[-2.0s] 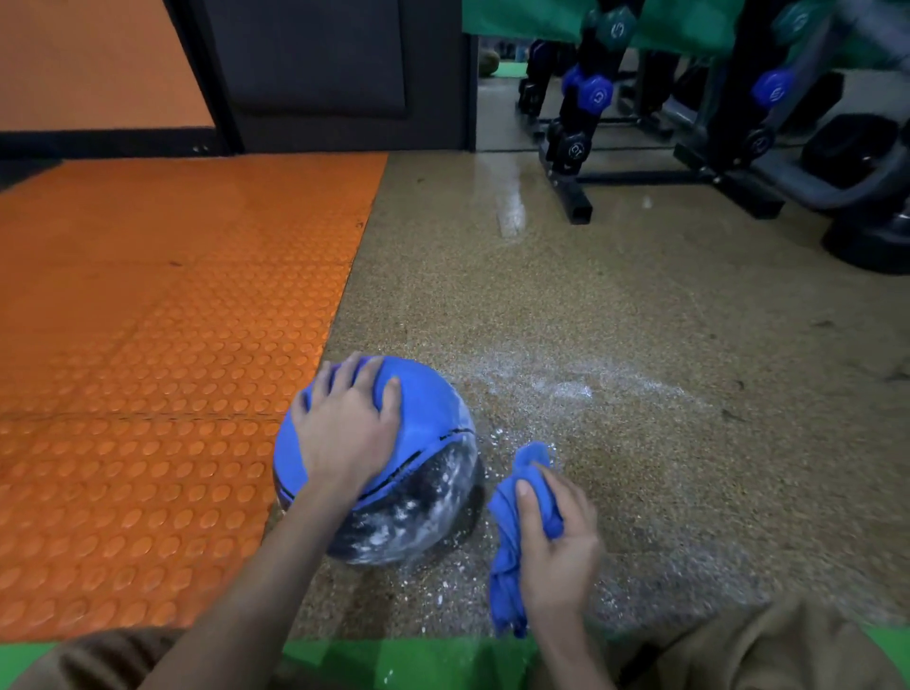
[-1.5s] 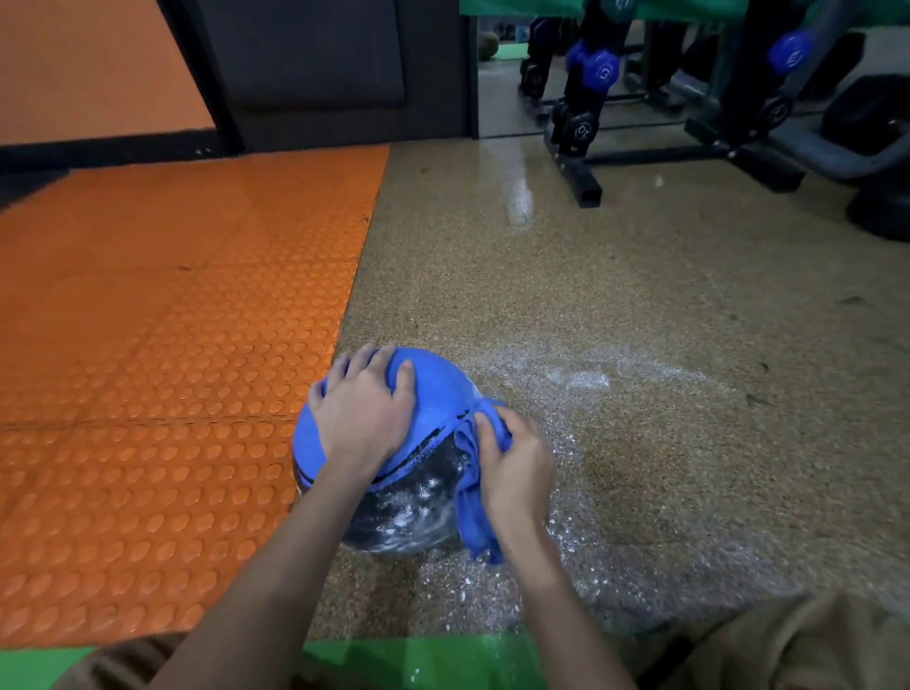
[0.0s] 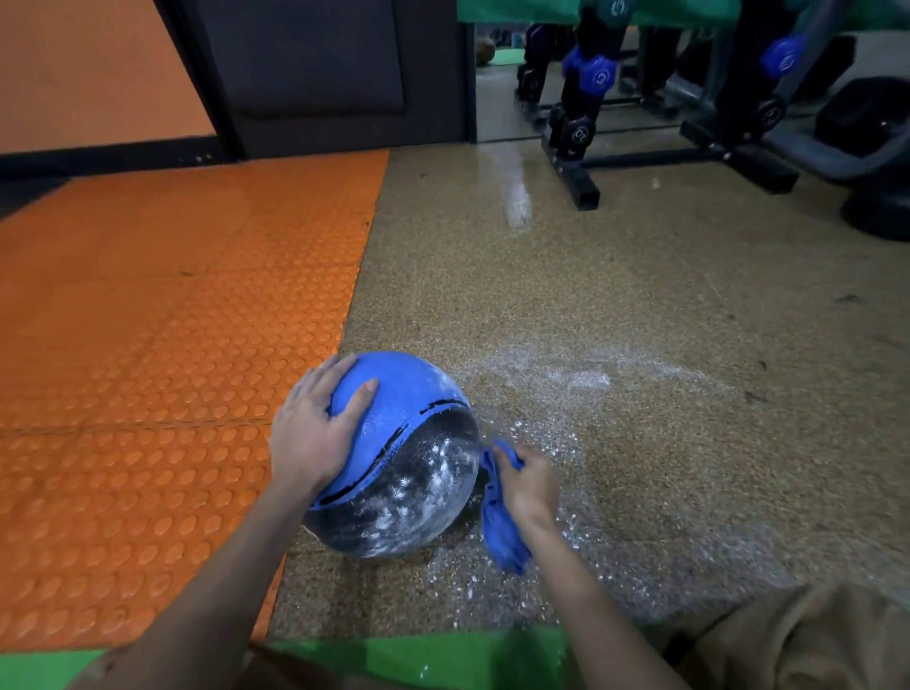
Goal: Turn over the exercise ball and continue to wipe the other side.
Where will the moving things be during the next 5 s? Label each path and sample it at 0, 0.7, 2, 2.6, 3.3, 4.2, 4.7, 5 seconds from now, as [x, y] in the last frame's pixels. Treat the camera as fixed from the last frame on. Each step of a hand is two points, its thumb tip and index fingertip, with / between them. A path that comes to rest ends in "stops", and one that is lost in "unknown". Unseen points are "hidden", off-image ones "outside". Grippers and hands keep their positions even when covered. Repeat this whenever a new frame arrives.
blue and black exercise ball: [381, 454] [381, 450] [379, 446] [384, 443] stops
blue cleaning cloth: [499, 512] [453, 481] [469, 479] [434, 452] [470, 473] [462, 470] [441, 460] [444, 461]
left hand: [372, 382]/[358, 351] [370, 376]/[356, 348] [363, 365]/[342, 350] [370, 356]/[346, 346] [363, 365]/[342, 349] [373, 355]/[347, 345] [363, 356]/[341, 346] [363, 356]/[339, 346]
right hand: [495, 440]/[490, 460] [456, 420]/[454, 417] [476, 409]/[470, 418] [431, 393]/[435, 390] [478, 397]/[472, 413] [465, 406]/[465, 406] [433, 426]/[432, 417] [439, 426]/[440, 418]

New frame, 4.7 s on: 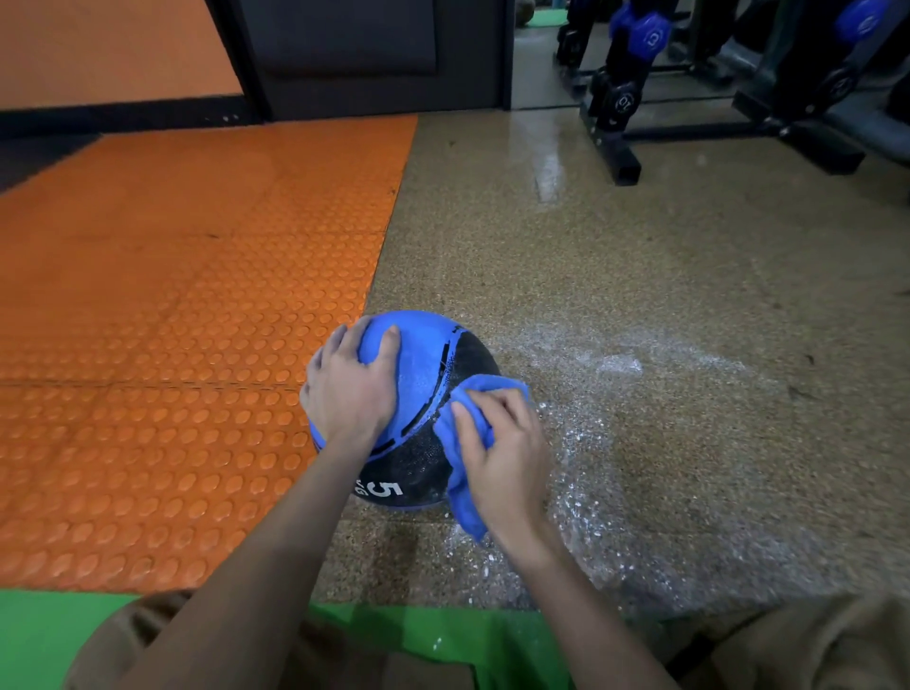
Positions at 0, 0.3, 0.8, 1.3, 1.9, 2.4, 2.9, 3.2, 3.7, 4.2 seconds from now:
blue and black exercise ball: [407, 410] [407, 410] [410, 407] [409, 404] [402, 415] [369, 424] [348, 426] [350, 427] [344, 439] [355, 445]
blue cleaning cloth: [465, 438] [468, 439] [455, 453] [459, 428] [451, 452] [406, 429] [402, 427] [429, 435] [416, 434] [468, 476]
left hand: [389, 326]/[366, 314] [389, 326]/[364, 314] [392, 324]/[369, 313] [393, 321]/[365, 311] [370, 335]/[355, 324] [340, 346]/[332, 328] [286, 353]/[287, 336] [298, 355]/[294, 337] [295, 378]/[293, 353] [307, 390]/[305, 360]
right hand: [459, 403]/[458, 393] [465, 403]/[465, 394] [441, 434]/[444, 419] [445, 410]/[449, 400] [432, 445]/[435, 433] [380, 427]/[383, 414] [398, 385]/[399, 378] [426, 369]/[424, 379] [412, 384]/[415, 381] [468, 405]/[458, 420]

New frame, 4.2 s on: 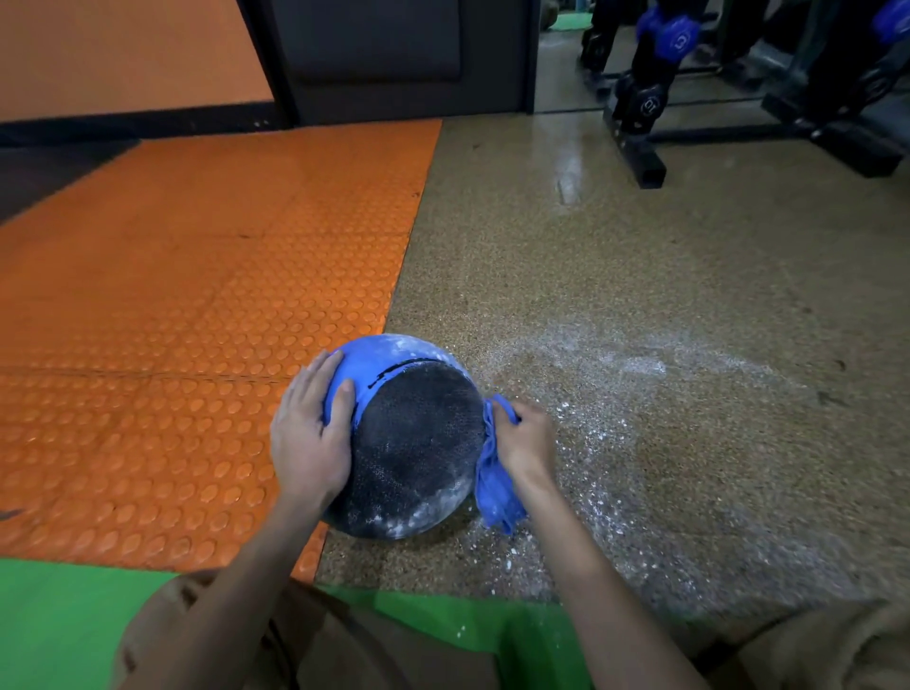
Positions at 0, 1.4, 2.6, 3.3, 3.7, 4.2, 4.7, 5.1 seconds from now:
blue and black exercise ball: [387, 435] [389, 427] [391, 419] [398, 410] [401, 405] [401, 401] [412, 400] [414, 401]
blue cleaning cloth: [493, 469] [483, 479] [486, 476] [442, 446] [450, 421] [465, 393] [505, 391] [504, 460]
left hand: [344, 381]/[340, 354] [343, 363]/[334, 343] [356, 349]/[343, 329] [372, 330]/[357, 317] [385, 333]/[372, 315] [385, 332]/[373, 312] [398, 328]/[379, 309] [399, 327]/[380, 311]
right hand: [495, 401]/[484, 416] [496, 408]/[486, 422] [497, 405]/[488, 421] [429, 408]/[432, 408] [430, 387]/[433, 385] [453, 340]/[457, 340] [498, 325]/[497, 348] [521, 388]/[513, 399]

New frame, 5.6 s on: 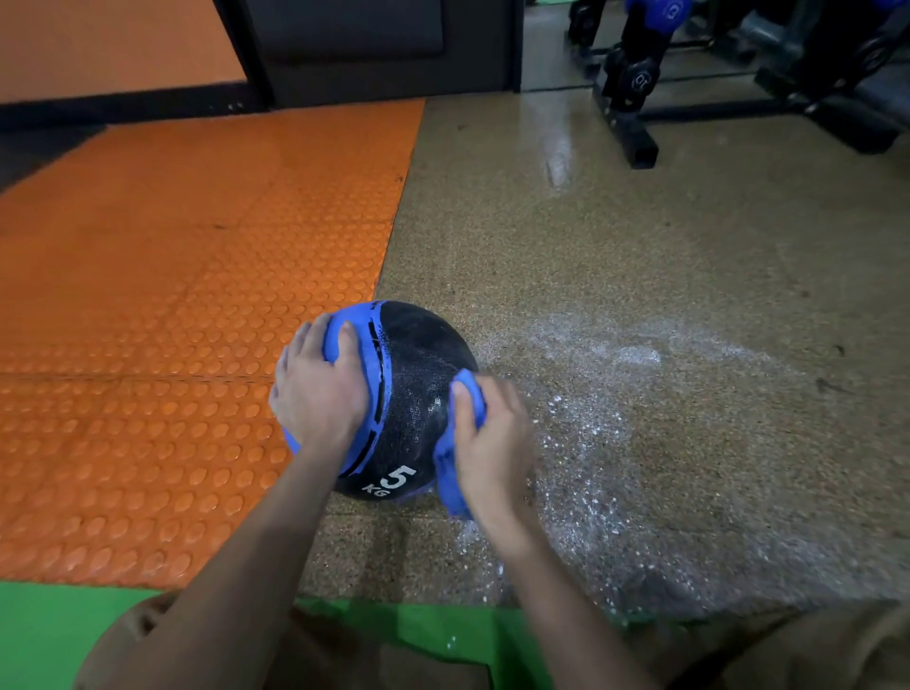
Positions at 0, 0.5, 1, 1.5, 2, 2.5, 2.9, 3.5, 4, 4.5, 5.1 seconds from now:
blue and black exercise ball: [382, 401] [378, 398] [376, 400] [370, 441] [362, 504] [366, 481] [365, 475] [367, 471] [367, 468] [363, 465] [375, 462]
blue cleaning cloth: [454, 444] [442, 402] [424, 423] [481, 487] [510, 540] [474, 575] [466, 555] [457, 547] [459, 546] [443, 533] [458, 542]
left hand: [339, 324]/[326, 310] [333, 319]/[313, 309] [331, 325]/[315, 314] [319, 407]/[307, 381] [378, 404]/[346, 375] [382, 376]/[355, 362] [372, 365]/[350, 354] [380, 361]/[355, 349] [380, 354]/[356, 344] [367, 349]/[344, 341] [386, 333]/[364, 312]
right hand: [458, 378]/[456, 382] [418, 383]/[425, 377] [382, 424]/[396, 416] [481, 414]/[485, 405] [510, 462]/[499, 469] [481, 491]/[469, 499] [479, 477]/[469, 486] [480, 466]/[475, 482] [478, 461]/[474, 479] [454, 460]/[449, 468] [477, 470]/[471, 469]

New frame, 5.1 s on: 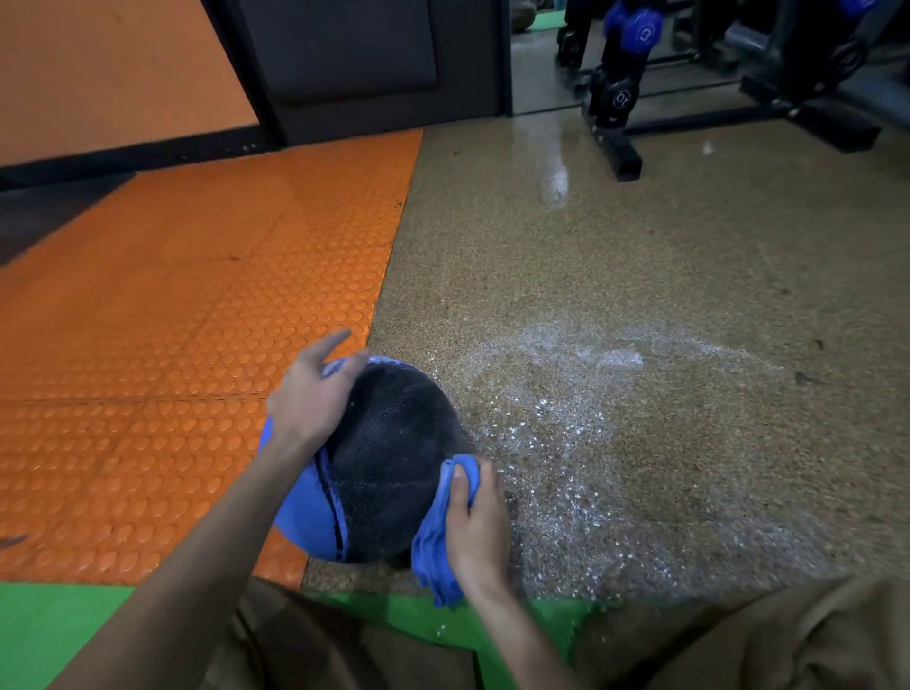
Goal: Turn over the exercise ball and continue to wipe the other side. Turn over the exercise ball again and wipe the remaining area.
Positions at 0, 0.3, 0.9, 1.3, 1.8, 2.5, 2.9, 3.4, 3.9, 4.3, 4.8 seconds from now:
blue and black exercise ball: [363, 460] [364, 450] [355, 432] [357, 430] [359, 429] [383, 378] [410, 345] [418, 355] [441, 419] [459, 431] [450, 423]
blue cleaning cloth: [439, 531] [447, 529] [394, 512] [413, 490] [433, 492] [494, 502] [491, 498] [496, 491] [544, 492] [533, 433] [460, 417]
left hand: [367, 344]/[350, 327] [365, 398]/[348, 363] [334, 351]/[321, 339] [346, 342]/[327, 334] [346, 337]/[323, 331] [381, 359]/[382, 315] [427, 258]/[408, 267] [397, 304]/[375, 305] [461, 389]/[452, 330] [472, 354]/[476, 332] [426, 335]/[431, 322]
right hand: [455, 464]/[451, 465] [470, 463]/[459, 474] [398, 469]/[399, 467] [424, 431]/[424, 439] [444, 436]/[439, 448] [512, 435]/[502, 450] [506, 435]/[494, 449] [512, 421]/[501, 434] [566, 421]/[553, 434] [520, 415]/[519, 412] [434, 404]/[443, 399]

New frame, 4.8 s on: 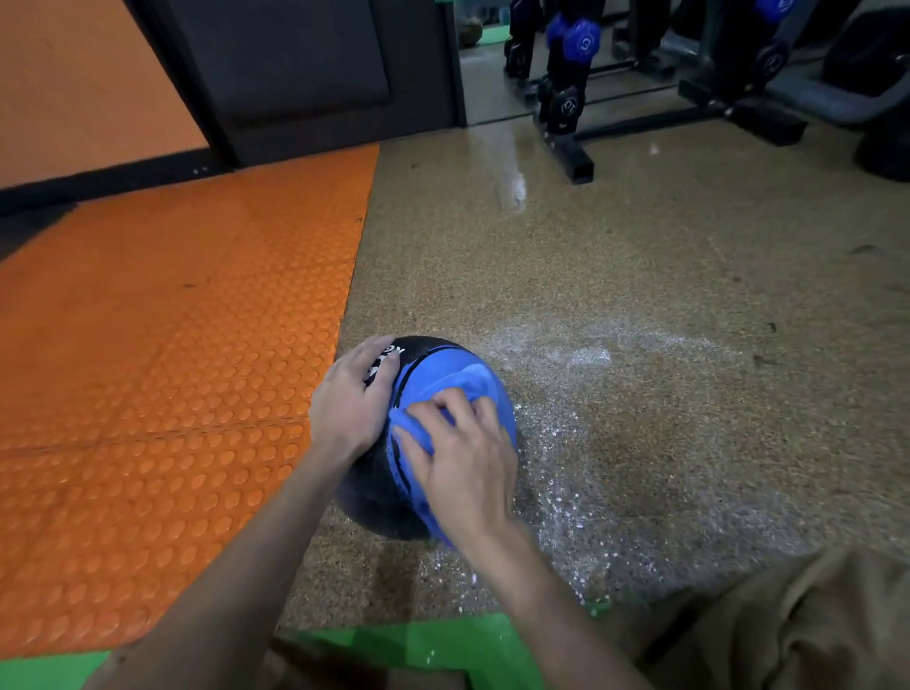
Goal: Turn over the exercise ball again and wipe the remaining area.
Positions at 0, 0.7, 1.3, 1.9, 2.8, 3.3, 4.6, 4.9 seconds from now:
blue and black exercise ball: [422, 438] [424, 447] [413, 460] [414, 450] [405, 433] [378, 453] [304, 475] [302, 469]
blue cleaning cloth: [429, 431] [522, 412] [463, 434] [506, 429] [467, 419] [454, 490] [373, 523] [408, 519]
left hand: [390, 350]/[395, 336] [421, 380]/[418, 349] [376, 403]/[385, 375] [386, 380]/[392, 353] [347, 354]/[355, 339] [287, 412]/[290, 393] [273, 380]/[235, 395] [294, 371]/[256, 374]
right hand: [401, 421]/[411, 414] [501, 348]/[512, 376] [434, 369]/[442, 372] [494, 357]/[501, 388] [445, 416]/[455, 414] [459, 431]/[460, 433] [358, 450]/[367, 446] [413, 436]/[408, 455]

